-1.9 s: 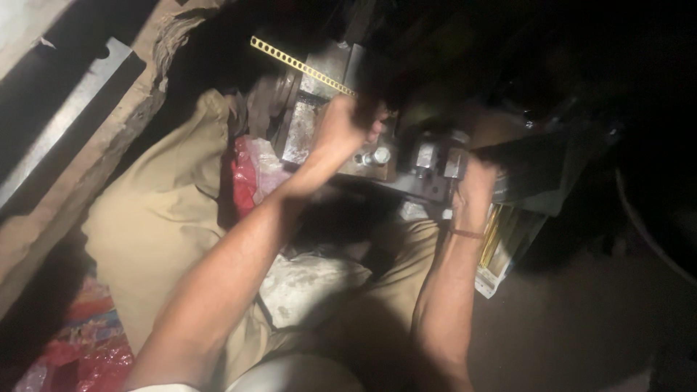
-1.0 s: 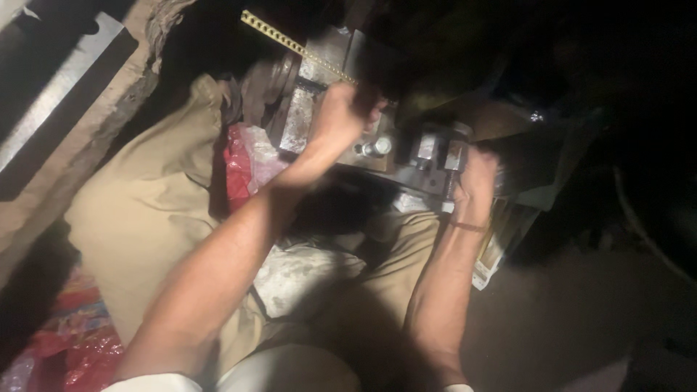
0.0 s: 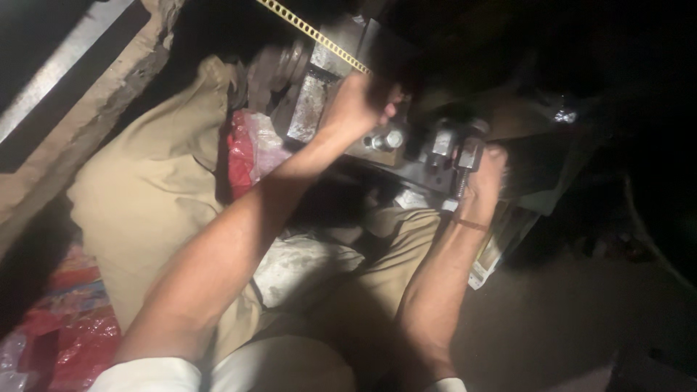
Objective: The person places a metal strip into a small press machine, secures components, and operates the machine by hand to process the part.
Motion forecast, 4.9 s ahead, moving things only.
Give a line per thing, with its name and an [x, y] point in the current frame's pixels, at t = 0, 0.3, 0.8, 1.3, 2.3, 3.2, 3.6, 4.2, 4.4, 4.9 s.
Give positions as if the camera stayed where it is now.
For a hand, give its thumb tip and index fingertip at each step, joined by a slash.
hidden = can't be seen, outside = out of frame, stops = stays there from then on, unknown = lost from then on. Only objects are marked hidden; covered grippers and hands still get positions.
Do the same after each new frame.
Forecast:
perforated brass strip: [329, 46] [325, 45] [327, 41] [324, 40] [323, 35] [317, 39] [314, 38] [319, 31] [309, 32] [357, 60]
left hand: [390, 86]/[393, 100] [391, 79]/[392, 101] [391, 81]/[391, 105] [391, 83]/[390, 96] [388, 83]/[390, 100] [395, 93]/[395, 103] [393, 82]/[391, 104] [400, 87]/[392, 109] [389, 91]/[392, 106] [388, 80]/[387, 86]
right hand: [470, 137]/[466, 147] [467, 143]/[462, 145] [468, 142]/[460, 150] [463, 140]/[457, 143] [462, 137]/[457, 142] [452, 138]/[451, 138] [478, 142]/[452, 138] [458, 152]/[456, 144] [458, 137]/[453, 135] [495, 258]/[490, 250]

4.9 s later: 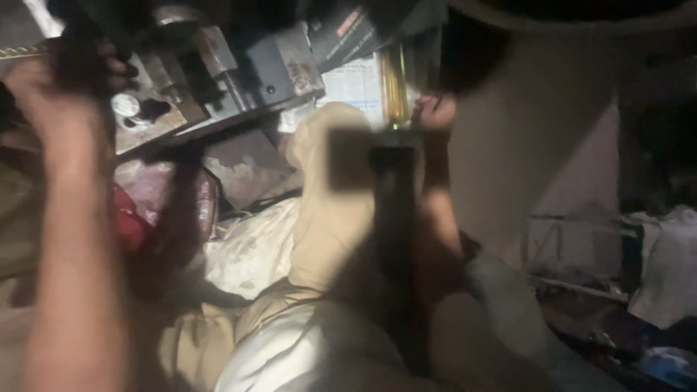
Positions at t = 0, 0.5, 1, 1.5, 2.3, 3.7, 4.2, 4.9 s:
perforated brass strip: [16, 52] [34, 51] [28, 52] [5, 45] outside outside outside hidden
plain brass strip: hidden hidden hidden hidden [420, 75] [338, 37] [353, 43] [344, 54]
left hand: [84, 41]/[95, 47] [87, 41]/[97, 46] [72, 46]/[76, 55] [74, 91]/[51, 63] [37, 68]/[40, 53] outside [38, 184]/[83, 190] outside
right hand: [423, 98]/[415, 94] [418, 114]/[417, 116] [407, 118]/[410, 117] [404, 122]/[406, 129] [362, 88]/[362, 84] [309, 30]/[300, 29] [342, 39]/[335, 38] [310, 55]/[309, 43]

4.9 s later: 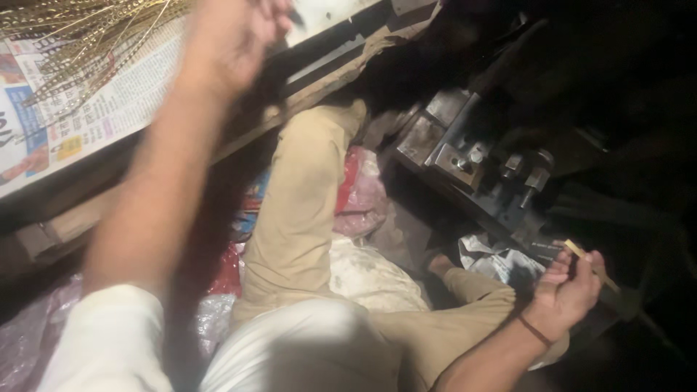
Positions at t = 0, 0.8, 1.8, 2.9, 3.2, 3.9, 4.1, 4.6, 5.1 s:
plain brass strip: [610, 283] [594, 275] [621, 268] [594, 265] [593, 269] [590, 264] [593, 269] [595, 267] hidden
right hand: [589, 257]/[596, 253] [525, 245]/[528, 240] [631, 270]/[626, 263] [600, 251]/[596, 244] [596, 248]/[592, 240] [592, 242]/[587, 235] [596, 244]/[591, 236] [597, 241]/[592, 234] [588, 207]/[601, 203]

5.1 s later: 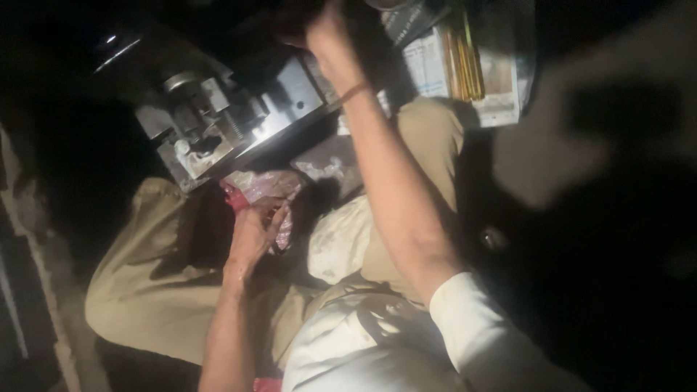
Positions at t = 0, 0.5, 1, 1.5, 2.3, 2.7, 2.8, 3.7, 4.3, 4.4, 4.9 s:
left hand: [286, 208]/[283, 201] [283, 217]/[284, 212] [123, 145]/[129, 136] [173, 92]/[161, 77] [171, 97]/[150, 84] [159, 102]/[151, 87] [167, 101]/[163, 87] [178, 96]/[180, 90] [179, 95]/[179, 88] stops
right hand: [311, 12]/outside outside outside [331, 4]/[323, 5] outside outside/[327, 4] outside outside [315, 7]/[319, 12] outside outside

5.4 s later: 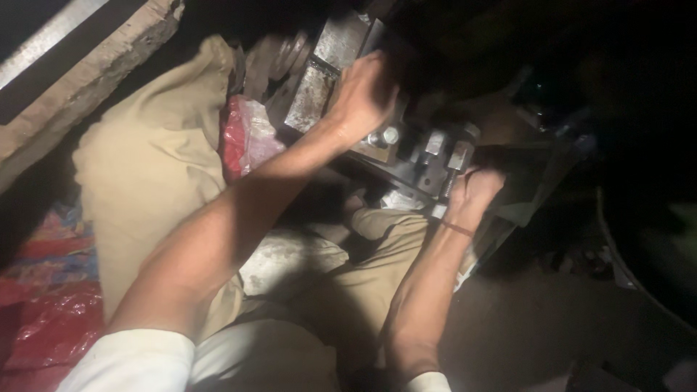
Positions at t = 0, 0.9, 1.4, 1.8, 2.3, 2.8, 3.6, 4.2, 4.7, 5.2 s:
left hand: [389, 84]/[390, 68] [388, 78]/[388, 69] [387, 77]/[388, 74] [390, 80]/[384, 80] [405, 99]/[394, 96] [409, 100]/[400, 87] [404, 99]/[389, 74] [399, 96]/[372, 61] [399, 90]/[393, 88] [407, 95]/[398, 93]

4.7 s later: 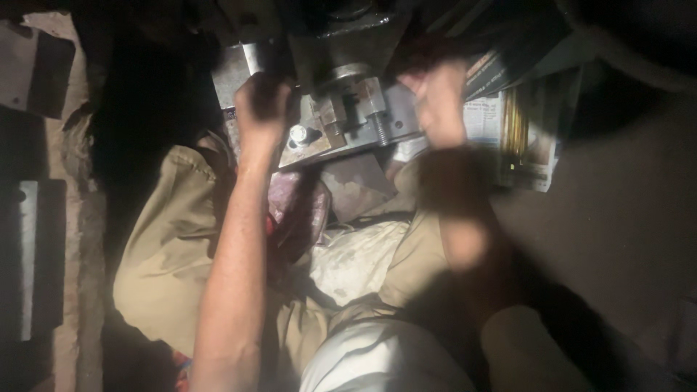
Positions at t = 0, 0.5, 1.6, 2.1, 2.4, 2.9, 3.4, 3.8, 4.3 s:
left hand: [285, 84]/[280, 87] [289, 84]/[283, 88] [291, 82]/[291, 90] [290, 84]/[290, 90] [287, 88]/[292, 92] [290, 82]/[296, 89] [284, 85]/[293, 90] [283, 90]/[292, 89] [288, 83]/[299, 93]
right hand: [443, 57]/[431, 48] [439, 57]/[441, 49] [442, 57]/[428, 48] [445, 56]/[440, 52] [444, 59]/[430, 48] [440, 57]/[430, 57] [437, 44]/[418, 35] [439, 54]/[430, 58] [432, 48]/[412, 44]

